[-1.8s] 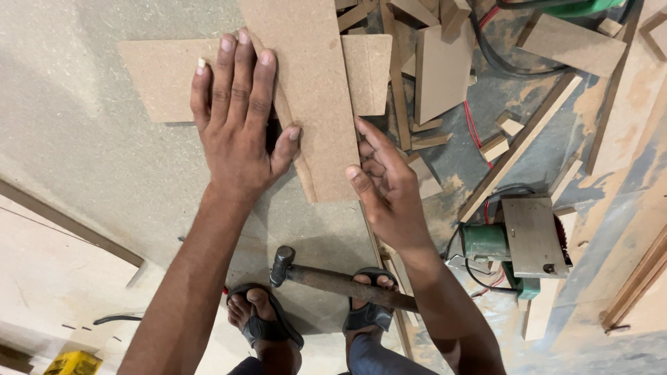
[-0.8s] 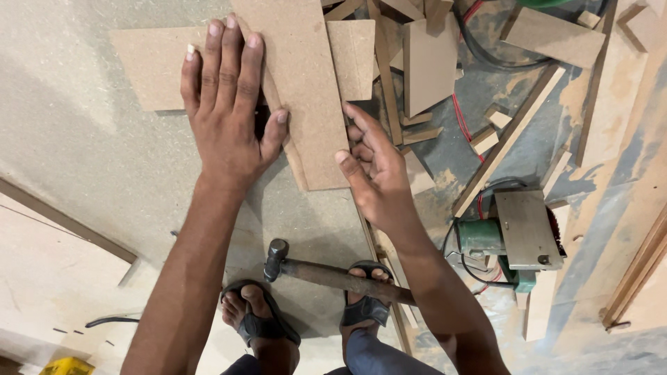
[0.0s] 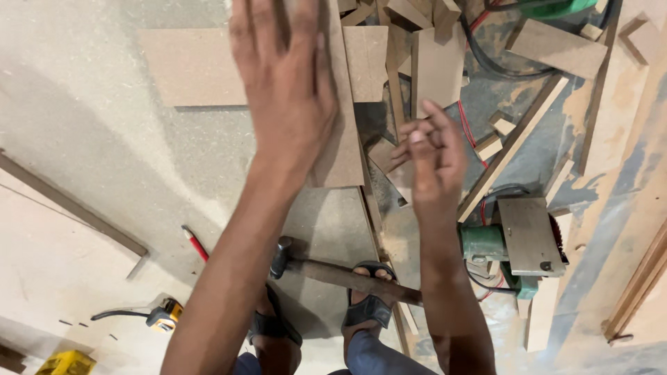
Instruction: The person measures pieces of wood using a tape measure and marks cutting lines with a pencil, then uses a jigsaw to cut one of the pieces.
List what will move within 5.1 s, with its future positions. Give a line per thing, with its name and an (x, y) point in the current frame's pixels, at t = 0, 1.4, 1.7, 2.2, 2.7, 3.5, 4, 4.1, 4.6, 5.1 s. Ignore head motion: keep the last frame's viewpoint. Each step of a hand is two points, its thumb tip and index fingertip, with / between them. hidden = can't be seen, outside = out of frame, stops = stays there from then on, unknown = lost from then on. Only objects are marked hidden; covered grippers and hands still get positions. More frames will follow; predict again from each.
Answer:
long MDF board with stained edge: (336, 83) (323, 51) stops
bright green power saw with wooden base: (552, 8) outside outside (631, 82) (434, 155) (437, 136) (450, 100) (451, 89) outside outside
left hand: (312, 43)/outside (329, 8)/outside (324, 7)/outside (309, 21)/outside (305, 15)/outside (311, 19)/outside (317, 18)/outside (318, 19)/outside (316, 2)/outside outside
right hand: (418, 133)/(424, 101) outside outside (638, 123)/(653, 104) (423, 197)/(426, 193) (409, 179)/(417, 177) (419, 145)/(429, 140) (420, 135)/(431, 133) (434, 24)/(439, 23) outside

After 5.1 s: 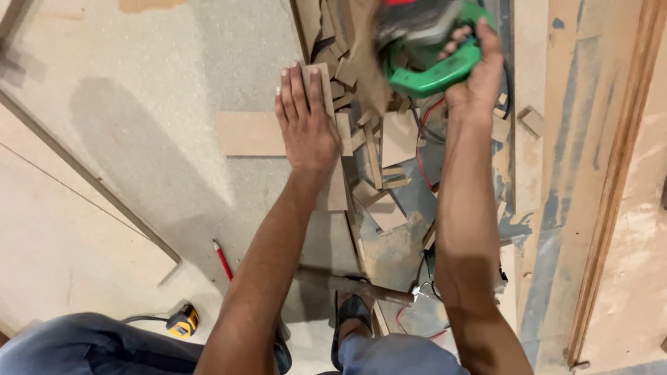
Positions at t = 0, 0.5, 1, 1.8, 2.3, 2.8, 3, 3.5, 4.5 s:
short MDF board with angled ends: (269, 133) (269, 133) (269, 111) (279, 133) stops
long MDF board with stained edge: (325, 138) (319, 137) (220, 179) (213, 194) (181, 173) (104, 191) stops
bright green power saw with wooden base: (427, 40) (469, 65) (474, 43) stops
red pencil: (223, 260) (223, 260) (223, 260) (223, 260) (223, 260) (206, 270) (232, 260) (191, 265) (405, 121)
yellow and black tape measure: (183, 321) (183, 321) (183, 321) (183, 321) (183, 321) (183, 321) (135, 370) (198, 279) (185, 193)
left hand: (321, 114)/(312, 68) (340, 98)/(310, 57) (216, 153)/(163, 138) (214, 165)/(159, 148) (162, 151)/(146, 139) outside/(108, 341) (179, 342)/(138, 327) (209, 286)/(196, 246) (194, 187)/(189, 186)
right hand: (485, 25)/(473, 29) (498, 89)/(485, 79) (313, 96)/(320, 88) (262, 160)/(259, 162) (258, 261)/(239, 255) (242, 260)/(223, 250) (255, 258)/(245, 245) (216, 263)/(200, 240) (409, 105)/(405, 93)

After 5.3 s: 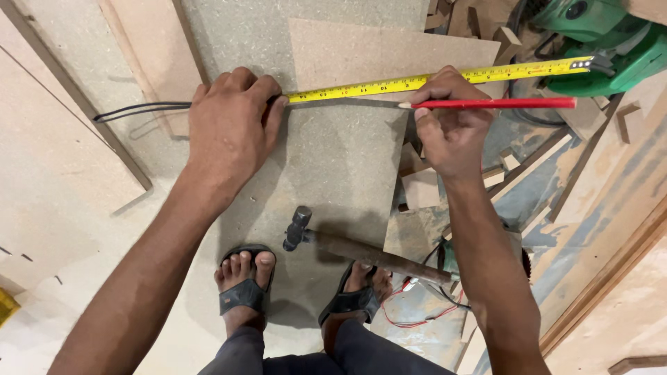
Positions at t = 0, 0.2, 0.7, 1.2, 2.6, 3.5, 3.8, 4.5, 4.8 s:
red pencil: (488, 103) (485, 108) (482, 106) (481, 94) (476, 106) (480, 106) (482, 103) (444, 120) (444, 120)
right hand: (419, 107)/(421, 99) (415, 106)/(418, 99) (414, 104)/(417, 97) (415, 100)/(418, 91) (411, 110)/(417, 99) (412, 108)/(422, 95) (413, 107)/(421, 95) (392, 106)/(387, 99) (393, 106)/(388, 99)

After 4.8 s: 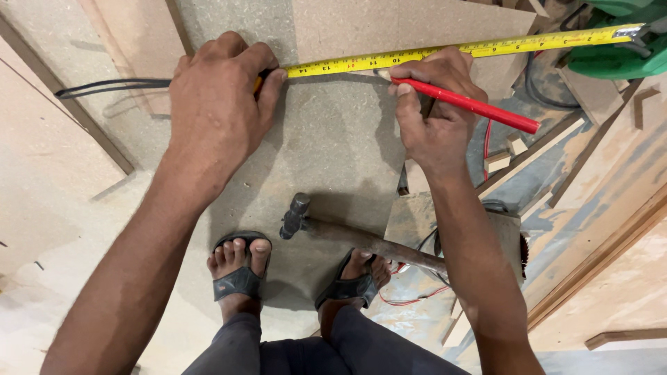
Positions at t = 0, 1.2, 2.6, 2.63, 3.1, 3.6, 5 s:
red pencil: (459, 101) (477, 92) (411, 141) (417, 142) (465, 120) (482, 122) (494, 103)
right hand: (402, 82)/(397, 73) (411, 80)/(404, 72) (390, 119)/(392, 105) (394, 117)/(396, 104) (438, 88)/(443, 61) (426, 83)/(430, 75) (428, 78)/(435, 67)

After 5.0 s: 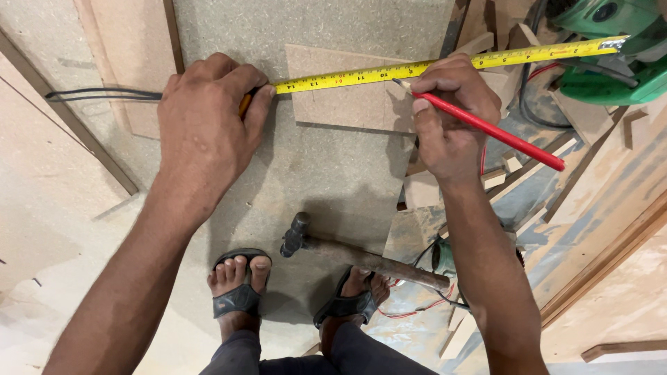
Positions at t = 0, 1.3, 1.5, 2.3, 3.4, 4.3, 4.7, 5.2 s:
short MDF board with angled ends: (388, 92) (388, 92) (388, 92) (388, 92) (388, 92) (388, 92) (407, 108) (386, 155)
long MDF board with stained edge: (131, 52) (131, 52) (131, 52) (131, 52) (131, 52) (131, 52) (131, 52) (127, 20)
red pencil: (480, 124) (436, 116) (434, 115) (436, 118) (442, 119) (261, 212) (223, 245) (223, 245)
yellow and black tape measure: (247, 100) (236, 108) (229, 108) (228, 111) (219, 121) outside outside outside
left hand: (266, 91)/(257, 82) (268, 90)/(258, 82) (268, 91)/(258, 82) (268, 90)/(258, 82) (270, 86)/(260, 78) (209, 222)/(148, 178) (165, 261)/(110, 239) (199, 87)/outside
right hand: (416, 98)/(423, 87) (387, 99)/(382, 85) (385, 96)/(382, 85) (388, 97)/(382, 87) (392, 103)/(385, 92) (274, 213)/(292, 206) (384, 143)/(434, 73) (357, 161)/(417, 120)

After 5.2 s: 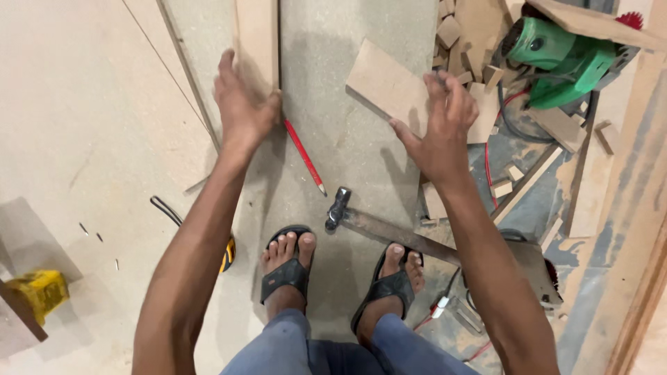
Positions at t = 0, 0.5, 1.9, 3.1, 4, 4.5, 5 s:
short MDF board with angled ends: (406, 97) (405, 94) (423, 86) (456, 59) (483, 38) stops
long MDF board with stained edge: (257, 50) (310, 67) (369, 40) (411, 38) (424, 36) (425, 41) (426, 43)
left hand: (285, 92)/(233, 53) (299, 94)/(315, 92) (380, 109)/(335, 70) (403, 73)/(416, 27) (412, 66)/(425, 23) (419, 69)/(428, 27) (416, 71)/(427, 27)
right hand: (389, 125)/(423, 78) (320, 139)/(334, 91) (423, 125)/(450, 69) (443, 104)/(464, 41) (442, 87)/(469, 50) (421, 107)/(423, 89) (429, 102)/(426, 89)

